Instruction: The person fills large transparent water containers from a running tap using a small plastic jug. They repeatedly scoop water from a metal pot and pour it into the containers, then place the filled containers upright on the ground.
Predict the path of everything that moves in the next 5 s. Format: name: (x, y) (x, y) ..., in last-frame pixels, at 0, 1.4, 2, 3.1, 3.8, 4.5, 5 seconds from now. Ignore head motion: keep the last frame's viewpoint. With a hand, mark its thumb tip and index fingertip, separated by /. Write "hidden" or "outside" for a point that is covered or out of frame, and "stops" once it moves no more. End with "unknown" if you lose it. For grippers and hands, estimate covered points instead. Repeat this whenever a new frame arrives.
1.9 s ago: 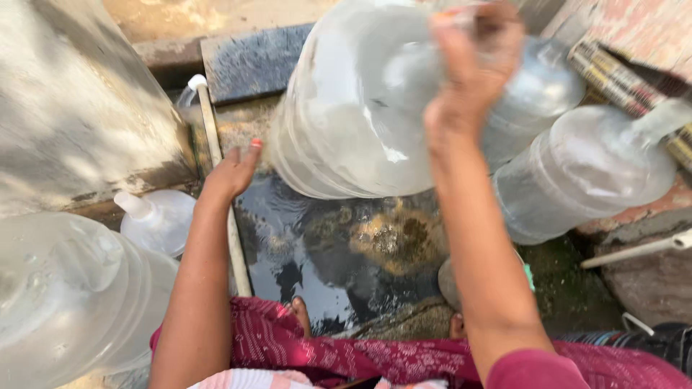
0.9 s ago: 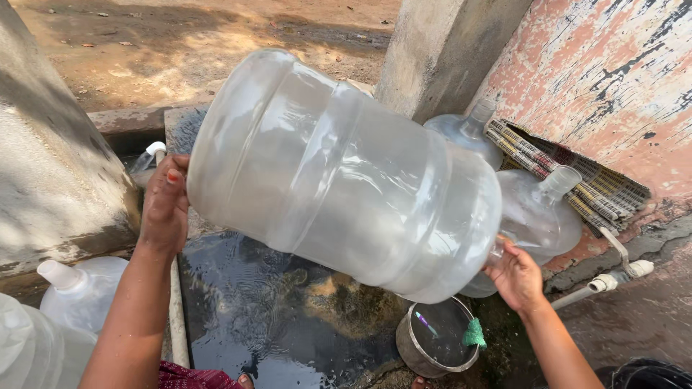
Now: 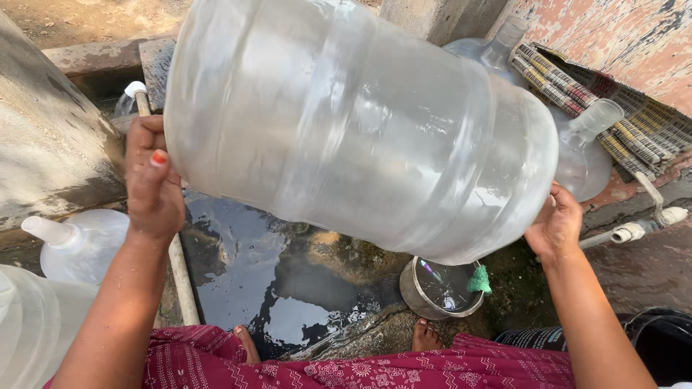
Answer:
large transparent water container: (357, 124) (330, 240) (334, 164) (323, 222) (336, 136) (346, 125) (326, 249)
left hand: (173, 157)/(185, 121) (259, 176)/(219, 190) (229, 164)/(202, 136) (253, 173)/(210, 169) (133, 144)/(184, 117) (64, 187)/(154, 147) (216, 193)/(211, 204)
right hand: (546, 182)/(527, 174) (474, 225)/(458, 248) (508, 195)/(491, 203) (463, 223)/(451, 242) (516, 185)/(488, 190) (568, 194)/(554, 179) (479, 237)/(469, 259)

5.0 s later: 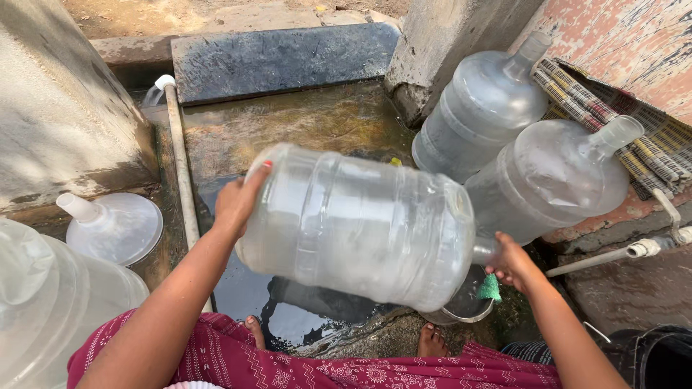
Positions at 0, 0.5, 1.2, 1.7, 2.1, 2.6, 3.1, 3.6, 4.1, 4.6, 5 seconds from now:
large transparent water container: (357, 229) (403, 115) (358, 217) (344, 192) (299, 270) (287, 194) (298, 243) (325, 180) (306, 246) (298, 196) (287, 282)
left hand: (265, 164)/(254, 178) (147, 135)/(200, 106) (259, 179)/(243, 178) (206, 206)/(193, 161) (198, 213)/(179, 212) (71, 222)/(89, 179) (129, 166)/(116, 166) (15, 238)/(31, 140) (89, 208)/(77, 194) (68, 159)/(79, 147) (147, 218)/(110, 215)
right hand: (503, 230)/(490, 252) (637, 198)/(603, 177) (519, 234)/(507, 243) (520, 249)/(501, 247) (471, 267)/(462, 285) (500, 256)/(482, 250) (508, 265)/(484, 277) (571, 262)/(541, 250) (562, 269)/(536, 285) (537, 272)/(500, 277) (499, 272)/(476, 294)

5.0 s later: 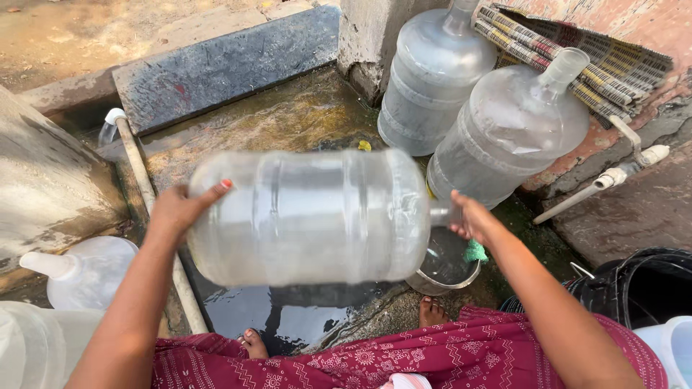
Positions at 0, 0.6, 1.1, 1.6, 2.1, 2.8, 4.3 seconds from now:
large transparent water container: (314, 217) (302, 151) (291, 142) (296, 175) (276, 137) (305, 241) (338, 74)
left hand: (225, 188)/(195, 197) (198, 174)/(172, 150) (155, 172)/(155, 148) (153, 157)/(169, 156) (82, 159)/(127, 152) (225, 192)/(201, 206) unknown
right hand: (450, 182)/(443, 205) (475, 161)/(461, 173) (493, 146)/(475, 155) (455, 176)/(443, 191) (483, 149)/(468, 157) (443, 213)/(436, 239) (396, 165)/(369, 155)

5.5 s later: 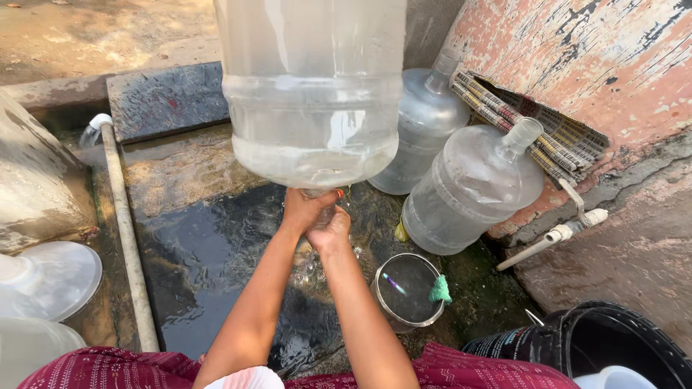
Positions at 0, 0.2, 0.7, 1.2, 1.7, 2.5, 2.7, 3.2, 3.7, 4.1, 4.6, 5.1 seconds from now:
large transparent water container: (314, 76) (327, 98) (561, 204) (578, 170) (569, 139) (487, 74) (458, 87) (445, 38) outside (369, 63) (382, 71) (428, 20)
left hand: (334, 174)/(338, 168) (336, 182)/(340, 173) (430, 262)/(430, 245) (470, 268)/(467, 244) (466, 242)/(460, 214) (396, 186)/(391, 160) (376, 210)/(374, 184) (308, 204)/(333, 192) (297, 210)/(316, 195) (292, 219)/(312, 206) (298, 217)/(317, 203) (297, 223)/(319, 211)
right hand: (330, 187)/(310, 172) (342, 187)/(325, 174) (432, 269)/(424, 250) (455, 248)/(451, 233) (451, 219)/(453, 202) (362, 226)/(375, 202) (337, 218)/(344, 193) (332, 176)/(348, 154) (322, 120)/(340, 95) (292, 196)/(310, 186) (303, 189)/(322, 182) (343, 135)/(357, 126)

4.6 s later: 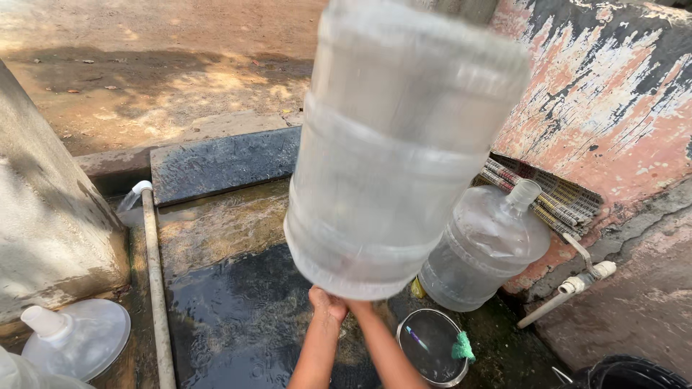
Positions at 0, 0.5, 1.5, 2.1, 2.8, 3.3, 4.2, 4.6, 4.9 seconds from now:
large transparent water container: (395, 146) (431, 110) (298, 153) (341, 204) (463, 183) (278, 177) (308, 192) (477, 182) (423, 164)
left hand: (320, 273)/(337, 259) (319, 279)/(339, 268) (207, 196)/(228, 179) (210, 214)/(244, 193) (213, 202)/(261, 183) (217, 210)/(255, 192) (226, 213)/(268, 192) (297, 239)/(341, 209) (250, 205)/(286, 191)
right hand: (328, 247)/(344, 240) (365, 199)/(376, 191) (322, 261)/(340, 231) (369, 286)/(370, 260) (361, 288)/(368, 266) (369, 275)/(379, 246) (360, 286)/(371, 263) (378, 276)/(385, 262) (365, 282)/(372, 261)

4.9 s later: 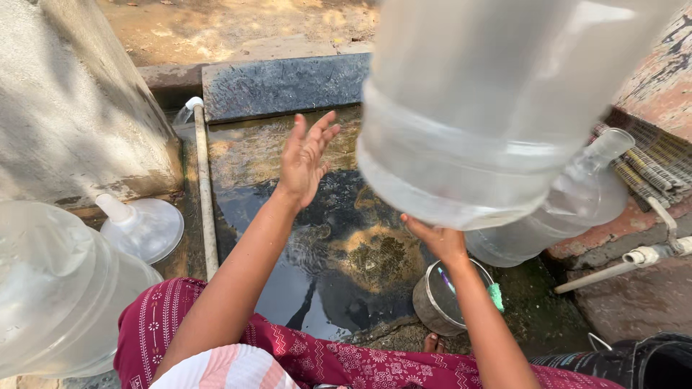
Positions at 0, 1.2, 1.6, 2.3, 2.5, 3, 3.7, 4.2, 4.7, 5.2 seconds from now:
large transparent water container: (492, 97) (349, 110) (498, 120) (345, 125) (409, 131) (539, 136) (509, 116) (305, 58) (514, 98) (280, 85)
left hand: (297, 120)/(334, 112) (256, 118)/(295, 103) (282, 115)/(342, 98) (254, 139)/(291, 120) (276, 129)/(315, 108) (361, 197)/(388, 186) (365, 204)/(391, 202) (259, 131)/(298, 116) (324, 168)/(340, 128) (255, 146)/(293, 128)
right hand: (404, 219)/(414, 200) (383, 222)/(393, 198) (391, 214)/(405, 198) (389, 226)/(412, 195) (383, 214)/(403, 190) (404, 198)/(424, 169) (399, 225)/(415, 209) (379, 212)/(387, 180) (383, 232)/(390, 211) (374, 236)/(392, 202)

